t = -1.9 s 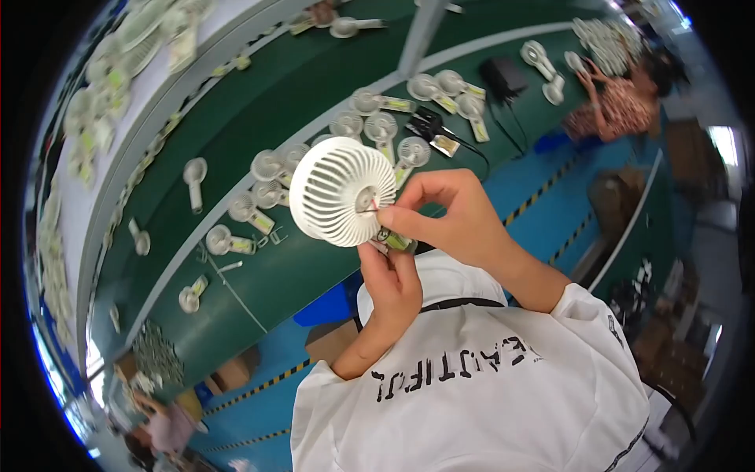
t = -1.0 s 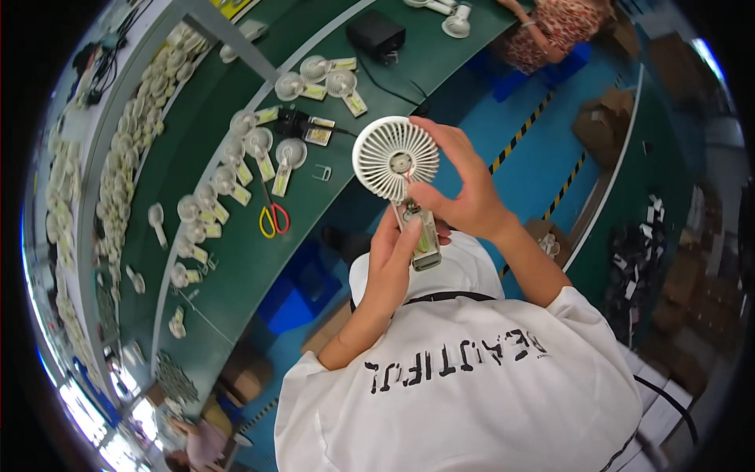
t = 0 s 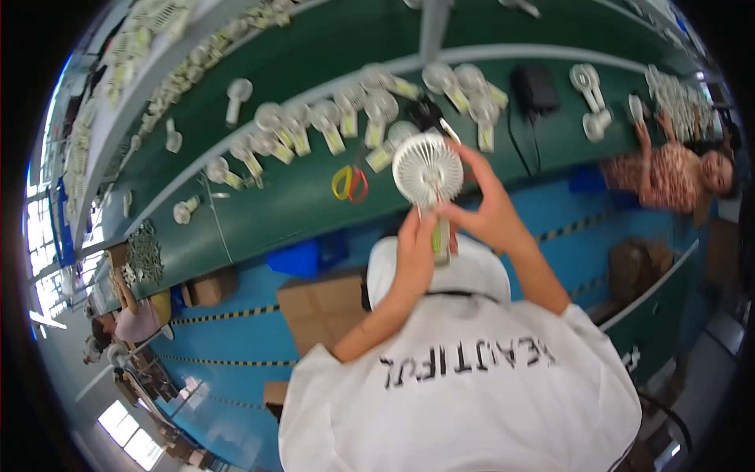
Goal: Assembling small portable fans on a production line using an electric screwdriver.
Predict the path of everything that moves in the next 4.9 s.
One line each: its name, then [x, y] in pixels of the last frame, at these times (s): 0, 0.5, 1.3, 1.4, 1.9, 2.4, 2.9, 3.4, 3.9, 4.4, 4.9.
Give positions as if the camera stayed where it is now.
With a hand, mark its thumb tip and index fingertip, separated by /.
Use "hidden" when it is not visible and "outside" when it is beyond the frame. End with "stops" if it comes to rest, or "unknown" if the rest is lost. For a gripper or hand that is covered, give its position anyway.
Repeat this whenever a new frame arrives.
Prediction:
white fan with open handle: [432, 189] [292, 194] [286, 185] [285, 185] [278, 187] [278, 187] [278, 187] [278, 187] [278, 187] hidden hidden
left hand: [431, 218]/[445, 210] [326, 204]/[324, 209] [296, 200]/[294, 200] [297, 203]/[293, 201] [307, 206]/[304, 206] [309, 203]/[306, 205] [323, 224]/[320, 223] [520, 216]/[517, 212] [490, 234]/[487, 235] [570, 203]/[566, 203] [555, 268]/[550, 265]
right hand: [441, 212]/[449, 147] [486, 186]/[486, 174] [542, 318]/[544, 322] [537, 313]/[538, 315] [417, 199]/[414, 188] [332, 217]/[316, 199] [514, 225]/[511, 218] [522, 330]/[521, 331] [557, 294]/[556, 294] [592, 257]/[589, 257] [611, 250]/[608, 248]

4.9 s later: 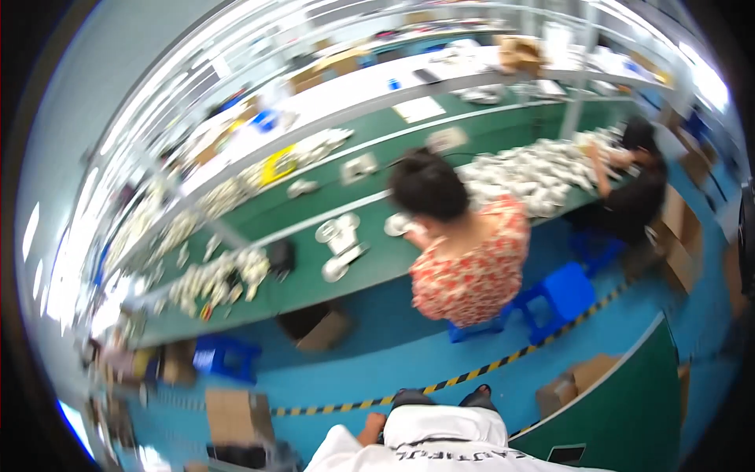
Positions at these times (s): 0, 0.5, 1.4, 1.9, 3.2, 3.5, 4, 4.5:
right hand: [466, 394]/[468, 393] [444, 420]/[444, 418] [485, 433]/[485, 431] [505, 448]/[504, 445] unknown

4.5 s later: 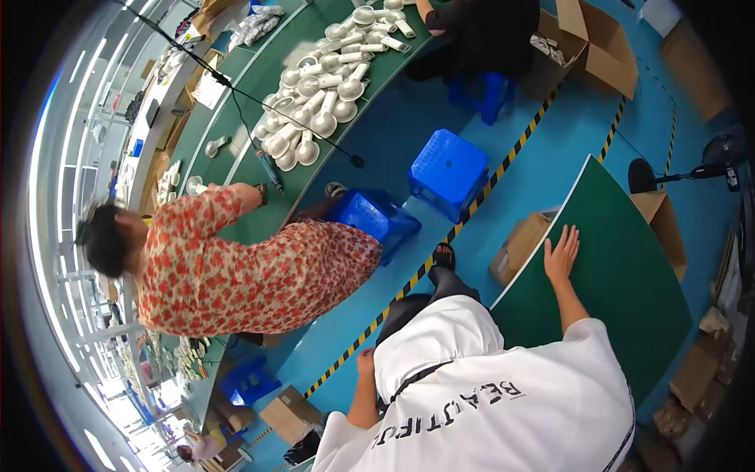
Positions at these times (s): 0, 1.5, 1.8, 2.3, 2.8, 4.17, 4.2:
left hand: [372, 349]/[371, 348] [390, 318]/[392, 318] [378, 303]/[383, 303] [395, 316]/[400, 318] [348, 264]/[348, 267] [296, 232]/[289, 232] [296, 231]/[289, 232]
right hand: [545, 242]/[562, 226] [516, 208]/[525, 204] [404, 234]/[404, 227] [388, 205]/[390, 206] [435, 171]/[440, 169] [246, 179]/[243, 174] [240, 166]/[237, 161]

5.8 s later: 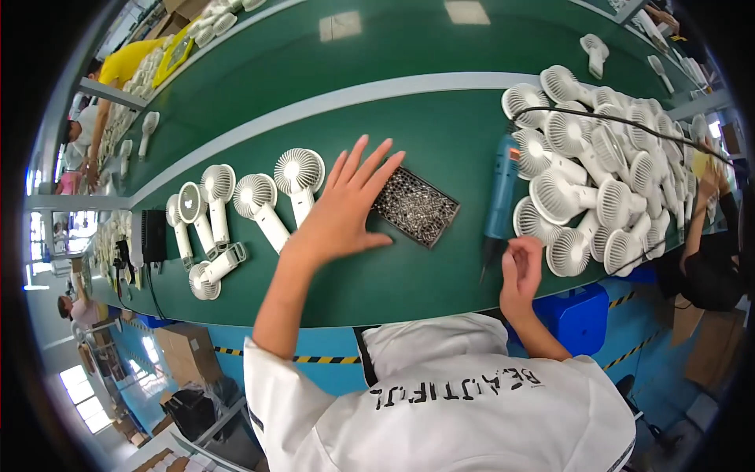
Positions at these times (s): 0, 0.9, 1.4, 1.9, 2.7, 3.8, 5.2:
black screw tray: [415, 206] [429, 203] [436, 205] stops
teal electric screwdriver: [501, 195] [500, 177] [556, 251] [604, 300] [546, 247] [507, 218] [451, 229]
white handheld fan: [301, 184] [301, 184] [301, 184] [300, 193] [365, 277] [387, 271] [384, 277]
left hand: [388, 233]/[396, 162] [419, 252]/[391, 183] [433, 248]/[395, 194] [284, 217]/[307, 196] [382, 254]/[356, 215] [396, 256]/[387, 231] [388, 256]/[381, 247]
right hand: [504, 256]/[509, 244] [477, 206]/[515, 170] [533, 257]/[540, 219] [642, 290]/[588, 272] [612, 301]/[548, 217] [578, 238]/[527, 184] [538, 246]/[443, 210]

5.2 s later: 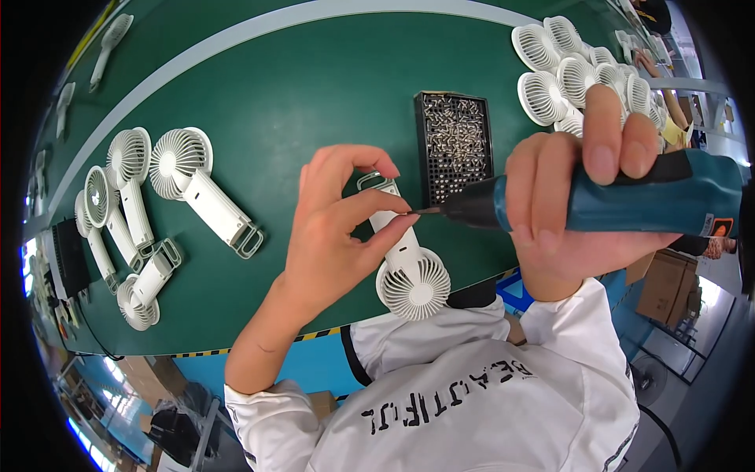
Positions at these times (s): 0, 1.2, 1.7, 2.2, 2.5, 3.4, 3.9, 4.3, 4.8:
teal electric screwdriver: [602, 197] [563, 180] [624, 184] [611, 197] [598, 210] [523, 183] [642, 192] [623, 193] [641, 222]
white handheld fan: [403, 254] [401, 256] [411, 251] [408, 243] [400, 254] [394, 256] [395, 262] [331, 171] outside
left hand: [400, 222]/[395, 211] [396, 211]/[384, 185] [398, 206]/[388, 187] [394, 213]/[387, 185] [407, 233]/[403, 222] [393, 217]/[375, 195] [387, 225]/[404, 184] [291, 194]/[277, 151] outside
right hand: [696, 231]/[636, 177] [640, 276]/[464, 133] [677, 241]/[626, 145] [678, 252]/[623, 165] [691, 243]/[625, 184] [636, 279]/[442, 139] [700, 232]/[667, 171] [657, 205]/[627, 170] [667, 228]/[632, 204]

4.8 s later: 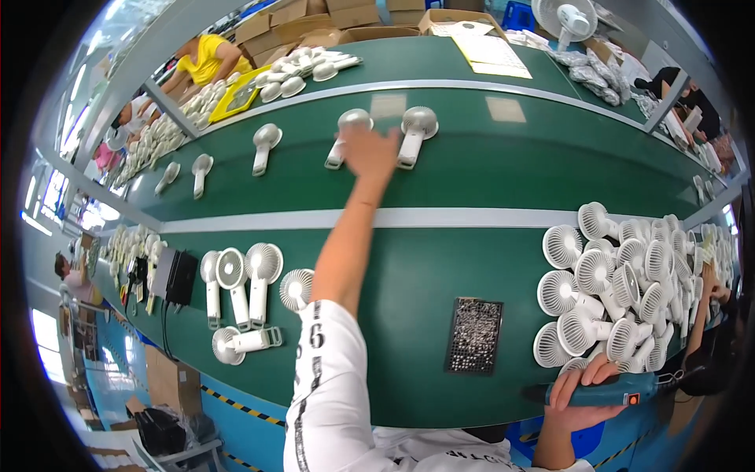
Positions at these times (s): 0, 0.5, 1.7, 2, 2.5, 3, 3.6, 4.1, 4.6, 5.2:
teal electric screwdriver: [602, 391] [593, 385] [539, 372] [534, 363] [534, 376] [541, 352] [463, 367] [447, 334] [442, 334] [514, 337]
white handheld fan: [349, 133] [349, 133] [429, 379] [429, 383] [429, 381] [424, 376] [440, 372] [452, 376] stops
white handheld fan: [265, 146] [328, 148] hidden hidden [483, 166] stops
left hand: [392, 135]/[362, 133] [303, 172]/[291, 155] [425, 363]/[427, 342] [427, 367]/[426, 347] [425, 377]/[424, 369] [427, 379]/[427, 373] [419, 360]/[418, 339] stops
right hand: [629, 392]/[596, 378] [624, 391]/[598, 369] [588, 414]/[541, 352] [588, 401]/[540, 344] [580, 400]/[519, 363] [589, 351]/[540, 332] [494, 422]/[432, 339] [505, 385]/[418, 312] [501, 375]/[405, 312] [571, 365]/[499, 318]

